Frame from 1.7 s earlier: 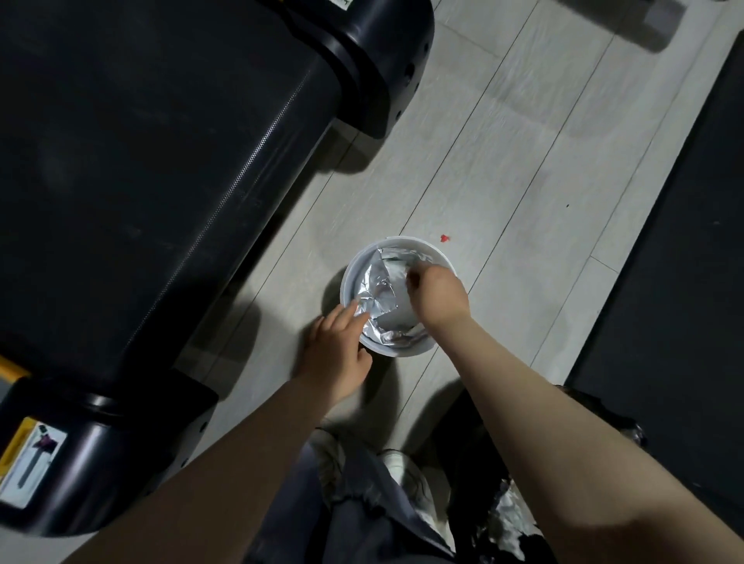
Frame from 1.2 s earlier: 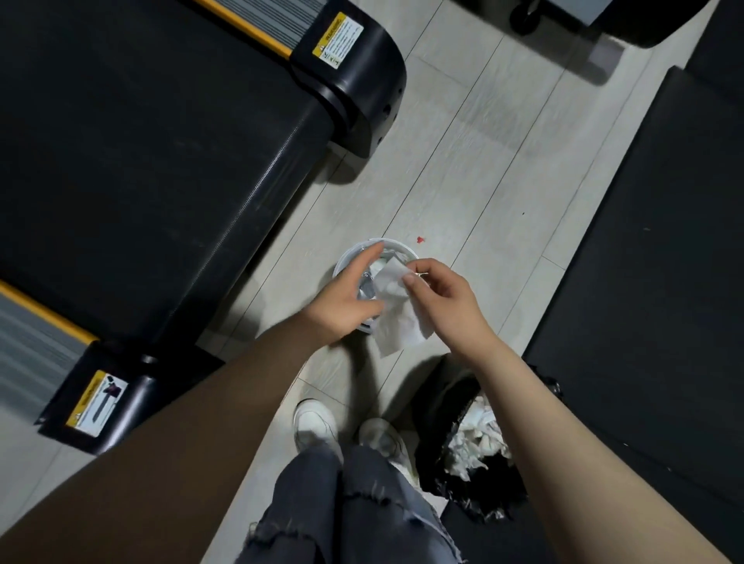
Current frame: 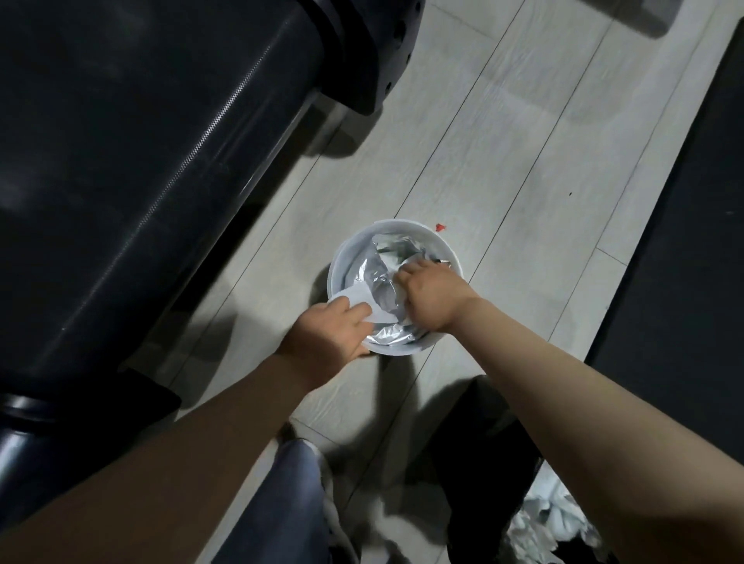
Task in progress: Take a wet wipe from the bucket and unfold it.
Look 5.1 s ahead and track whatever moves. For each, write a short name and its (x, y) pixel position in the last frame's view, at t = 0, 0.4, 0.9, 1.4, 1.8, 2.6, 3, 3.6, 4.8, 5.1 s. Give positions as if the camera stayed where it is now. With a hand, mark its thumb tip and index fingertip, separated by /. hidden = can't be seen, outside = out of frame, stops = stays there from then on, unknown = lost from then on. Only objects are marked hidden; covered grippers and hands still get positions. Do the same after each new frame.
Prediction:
white wet wipe bucket with green label: (394, 287) (385, 312) (377, 349) (371, 347) (366, 301) (343, 316) stops
white wet wipe: (364, 302) (349, 275) (335, 307) (327, 298) (322, 283) (340, 450) hidden hidden hidden hidden
small white wet wipe piece: hidden hidden hidden (395, 280) (440, 253) (455, 348) hidden hidden hidden hidden
left hand: (364, 344)/(353, 333) (353, 318)/(350, 303) (339, 337)/(331, 321) (323, 333)/(322, 318) (325, 317)/(317, 302) (371, 390)/(378, 357) unknown
right hand: (403, 304)/(402, 285) (408, 294)/(427, 293) (395, 291)/(393, 296) (410, 255)/(407, 259) (459, 232)/(454, 232) (482, 320)/(477, 325) unknown

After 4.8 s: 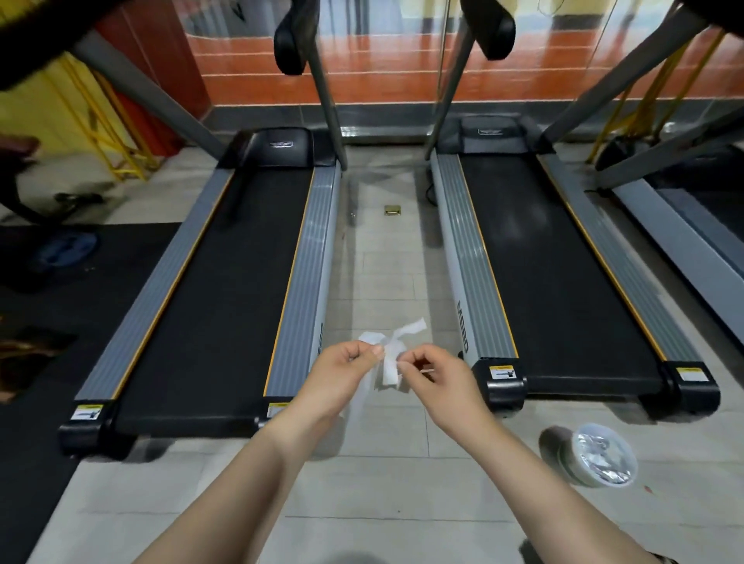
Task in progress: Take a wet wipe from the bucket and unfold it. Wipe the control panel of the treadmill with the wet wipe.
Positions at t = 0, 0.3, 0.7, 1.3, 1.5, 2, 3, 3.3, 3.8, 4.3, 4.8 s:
white wet wipe: (374, 363) (382, 271) (426, 149) (414, 77) (404, 51) (385, 22) outside outside outside outside outside
small white wet wipe piece: (399, 349) (406, 255) hidden hidden hidden hidden hidden hidden hidden hidden hidden
left hand: (380, 345)/(384, 365) (390, 253)/(392, 269) (390, 143)/(399, 149) (396, 47)/(406, 53) (401, 27)/(400, 38) (380, 2)/outside outside outside outside outside outside
right hand: (401, 363)/(400, 371) (407, 271)/(409, 276) (480, 121)/(479, 119) (408, 43)/(399, 25) (402, 24)/(398, 4) (396, 6)/(392, 3) outside outside outside outside outside

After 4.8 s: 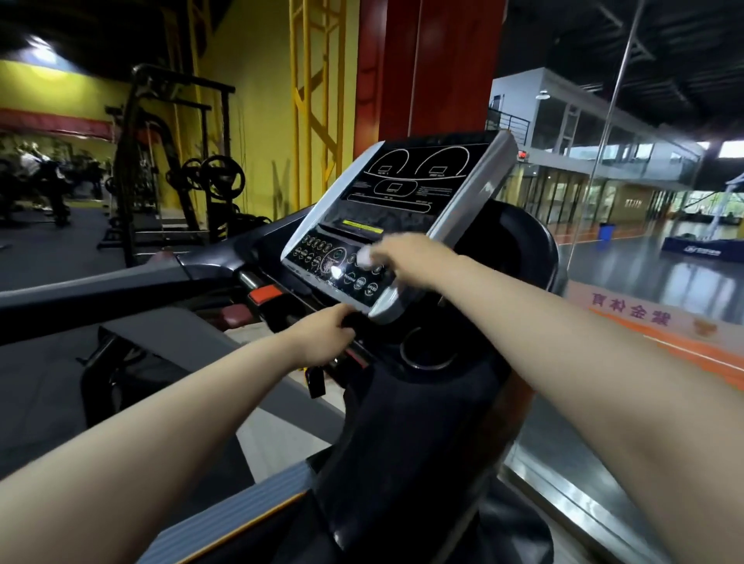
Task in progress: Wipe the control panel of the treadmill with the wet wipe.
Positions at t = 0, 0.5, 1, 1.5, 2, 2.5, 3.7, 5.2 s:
white wet wipe: (367, 257) (476, 147) (461, 167) (451, 162) (422, 172) (417, 164) (399, 246) (325, 250)
left hand: (347, 329)/(355, 310) (345, 321)/(355, 293) (333, 323)/(346, 302) (335, 327)/(357, 297) (338, 326)/(361, 300) (343, 327)/(343, 286) (339, 324)/(342, 288) (311, 321)/(316, 321)
right hand: (400, 268)/(371, 257) (469, 172)/(471, 163) (454, 202)/(454, 198) (449, 189)/(439, 175) (412, 196)/(410, 194) (407, 185)/(408, 179) (400, 271)/(378, 256) (331, 262)/(325, 255)

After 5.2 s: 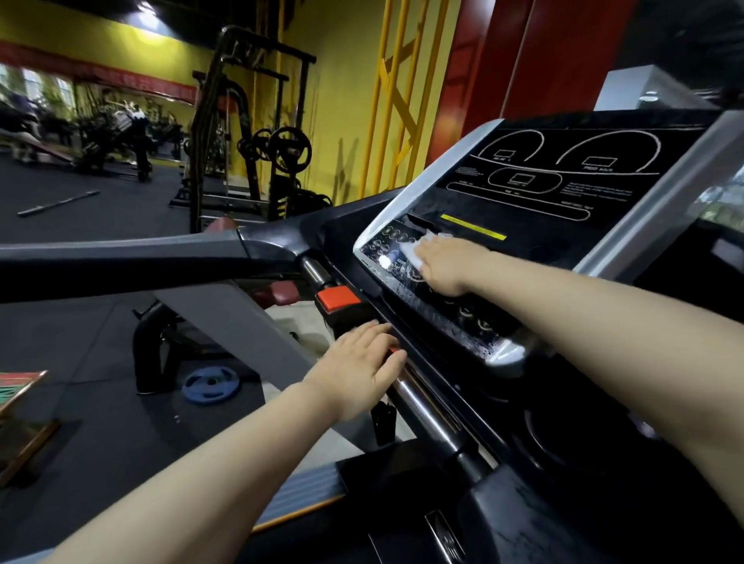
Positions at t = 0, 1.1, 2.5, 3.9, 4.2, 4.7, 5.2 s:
white wet wipe: (417, 250) (535, 310) outside (640, 276) (696, 260) (705, 244) (650, 289)
left hand: (402, 354)/(398, 345) (454, 354)/(470, 312) (553, 297)/(577, 278) (546, 309)/(560, 281) (604, 285)/(616, 238) (608, 283)/(619, 237) (567, 315)/(571, 271)
right hand: (424, 267)/(415, 257) (573, 328)/(531, 321) outside/(731, 124) (684, 289)/(664, 276) (712, 266)/(699, 262) (738, 246)/(690, 260) (673, 293)/(658, 282)

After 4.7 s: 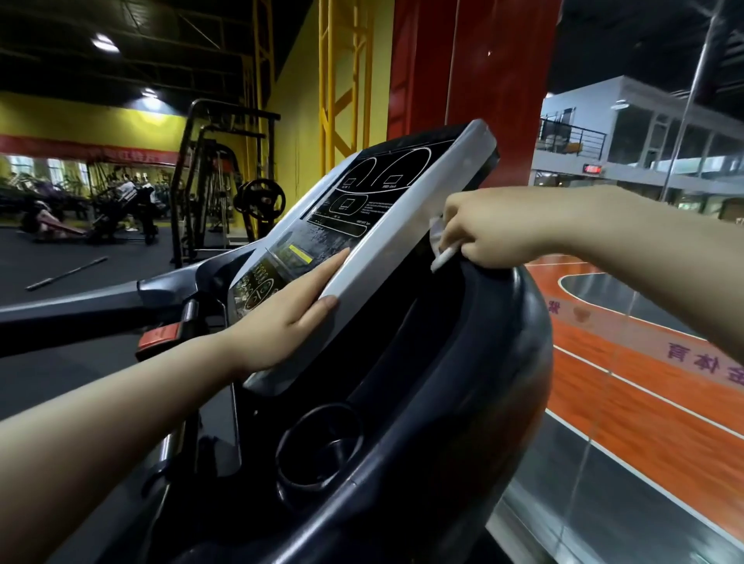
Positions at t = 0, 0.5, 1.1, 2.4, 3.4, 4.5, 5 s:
white wet wipe: (442, 247) (409, 296) (373, 349) (330, 500) hidden (264, 426) (251, 411)
left hand: (336, 295)/(351, 250) (301, 331)/(319, 288) (265, 361)/(291, 323) (254, 349)/(284, 329) (225, 343)/(251, 323) stops
right hand: (462, 245)/(440, 263) (430, 297)/(425, 288) (391, 365)/(392, 357) (294, 509)/(289, 519) (243, 465)/(233, 481) (295, 457)/(305, 451) (268, 466)/(278, 437)

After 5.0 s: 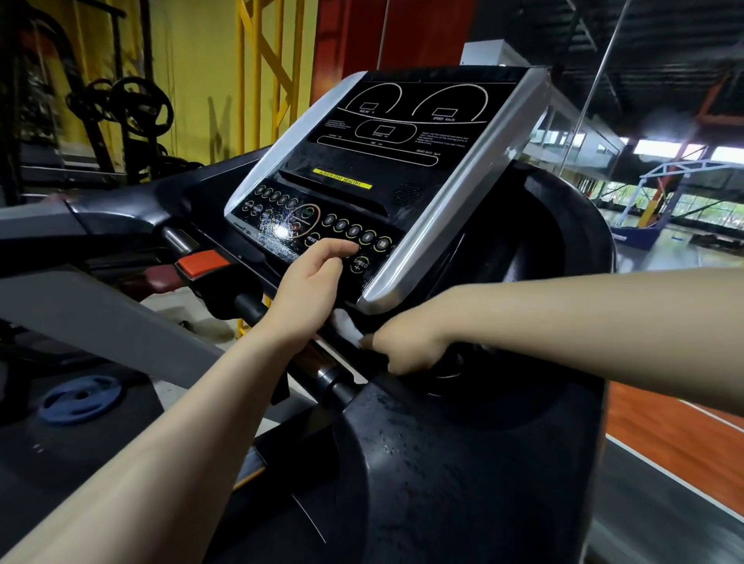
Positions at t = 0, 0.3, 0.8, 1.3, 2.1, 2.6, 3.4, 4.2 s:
white wet wipe: (348, 328) (367, 351) (424, 342) (413, 347) (458, 385) (427, 460) (599, 262) (584, 186)
left hand: (332, 262)/(360, 245) (334, 261)/(362, 249) (334, 260)/(362, 254) (334, 262)/(364, 256) (337, 267)/(367, 258) (353, 275)/(380, 272) (501, 310)/(519, 304) (619, 265)/(593, 223)
right hand: (389, 368)/(371, 349) (399, 363)/(403, 358) (456, 325)/(438, 330) (459, 361)/(426, 365) (448, 380)/(462, 382) (455, 513)/(417, 498) (616, 296)/(582, 277) (595, 191)/(567, 173)

